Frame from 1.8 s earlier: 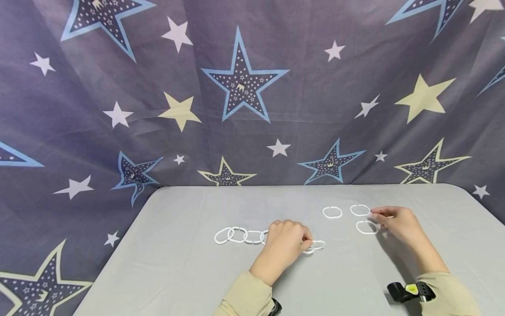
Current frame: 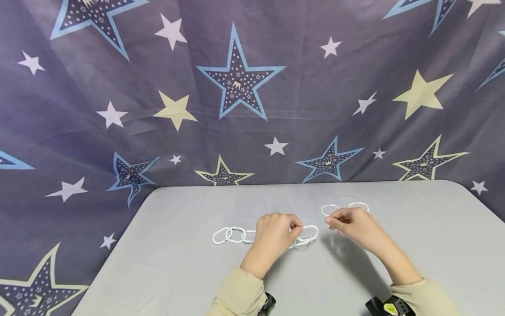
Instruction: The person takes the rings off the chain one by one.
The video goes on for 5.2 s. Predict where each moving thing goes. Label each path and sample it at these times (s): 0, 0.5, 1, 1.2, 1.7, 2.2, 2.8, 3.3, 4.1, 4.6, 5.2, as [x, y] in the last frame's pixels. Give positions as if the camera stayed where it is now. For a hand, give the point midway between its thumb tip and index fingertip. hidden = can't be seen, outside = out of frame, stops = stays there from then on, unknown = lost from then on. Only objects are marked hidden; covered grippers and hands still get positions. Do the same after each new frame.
white plastic ring: [308, 233] [307, 230] [304, 228] [305, 228] [306, 230] [305, 227] [302, 228] [299, 228] [293, 233] [290, 236] [288, 239]
white plastic ring chain: [249, 236] [249, 237] [249, 237] [249, 237] [249, 237] [249, 237] [249, 237] [247, 237] [241, 236] [257, 247] [259, 247]
left hand: [297, 227] [294, 224] [291, 223] [292, 224] [294, 226] [293, 224] [290, 223] [288, 220] [283, 222] [282, 227] [283, 229]
right hand: [321, 221] [312, 225] [306, 233] [304, 234] [303, 237] [304, 236] [305, 233] [304, 231] [303, 232] [300, 233] [298, 232]

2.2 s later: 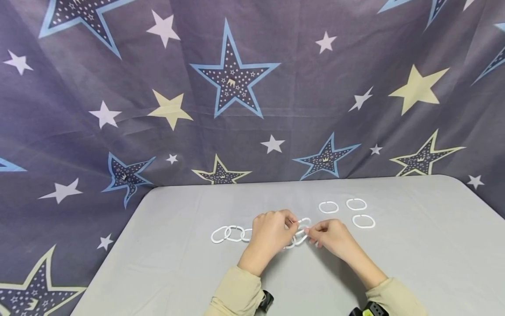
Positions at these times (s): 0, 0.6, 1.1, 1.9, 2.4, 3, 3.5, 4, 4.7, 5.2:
white plastic ring: [302, 225] [299, 226] [296, 225] [290, 230] [287, 234] [286, 237] [285, 240] [284, 241] [281, 231] [286, 219]
white plastic ring chain: [247, 235] [247, 235] [244, 235] [238, 235] [255, 245] stops
left hand: [291, 222] [287, 221] [285, 217] [280, 220] [280, 225] [280, 227] [280, 230] [279, 229] [276, 220] [275, 212]

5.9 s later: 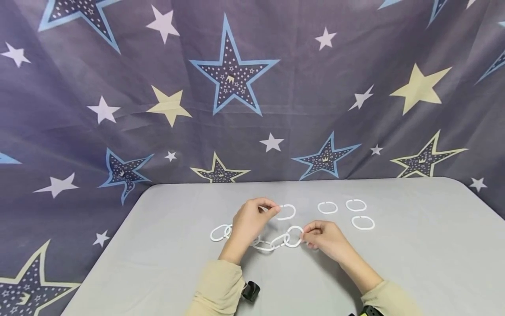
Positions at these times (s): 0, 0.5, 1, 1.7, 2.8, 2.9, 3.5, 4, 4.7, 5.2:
white plastic ring: [285, 212] [286, 209] [284, 205] [287, 202] [302, 204] stops
white plastic ring chain: [256, 242] [256, 242] [254, 242] [253, 240] [229, 231] [230, 231] [264, 246] [255, 240] stops
left hand: [274, 206] [274, 204] [274, 200] [276, 198] [291, 200] [290, 200] [288, 200] [284, 198] [276, 214] [276, 228]

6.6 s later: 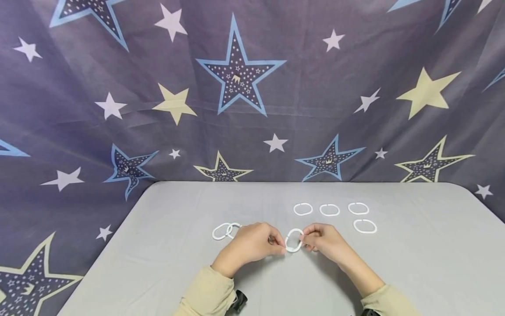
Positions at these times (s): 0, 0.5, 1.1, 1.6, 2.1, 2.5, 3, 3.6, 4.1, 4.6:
white plastic ring: [294, 240] [294, 240] [292, 240] [290, 243] [291, 243] [290, 244] [291, 245] [302, 236] [315, 229] [327, 231]
white plastic ring: [282, 248] [283, 245] [280, 241] [279, 238] [278, 237] [277, 237] [276, 236] [275, 235] stops
white plastic ring chain: [233, 230] [231, 230] [264, 247] [261, 244] [258, 243] stops
left hand: [280, 249] [279, 242] [274, 237] [270, 233] [268, 231] [269, 232] [267, 231] [267, 229] stops
right hand: [295, 237] [295, 237] [292, 235] [291, 236] [290, 238] [289, 239] [290, 238] [303, 228] [313, 220] [322, 220]

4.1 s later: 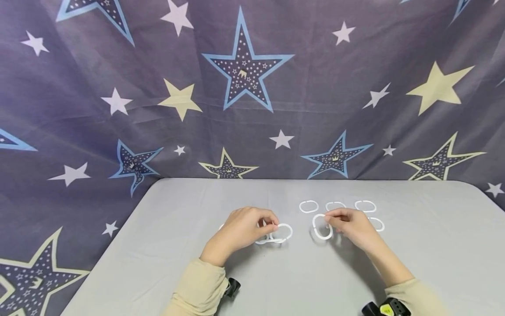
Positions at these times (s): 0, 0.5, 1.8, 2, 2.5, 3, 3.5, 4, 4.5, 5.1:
white plastic ring: [322, 226] [334, 228] [345, 223] stops
right hand: [319, 217] [328, 218] [331, 215] [331, 215] [333, 213] [321, 218] [297, 231] [280, 240] [273, 238] [274, 239]

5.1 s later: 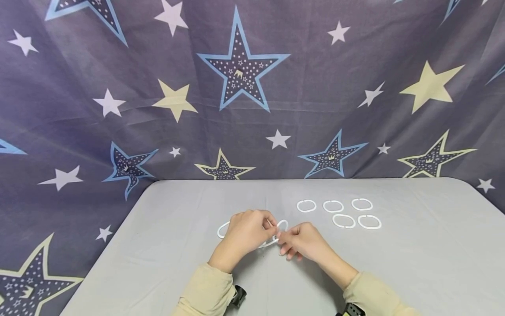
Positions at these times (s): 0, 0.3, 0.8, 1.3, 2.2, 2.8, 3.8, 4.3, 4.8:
white plastic ring: [280, 228] [280, 228] [276, 224] [272, 224] [267, 225] [264, 224] [260, 222] [262, 219] [261, 213]
left hand: [272, 227] [271, 227] [266, 221] [264, 218] [260, 218] [256, 217] [250, 216] [251, 212] [250, 208]

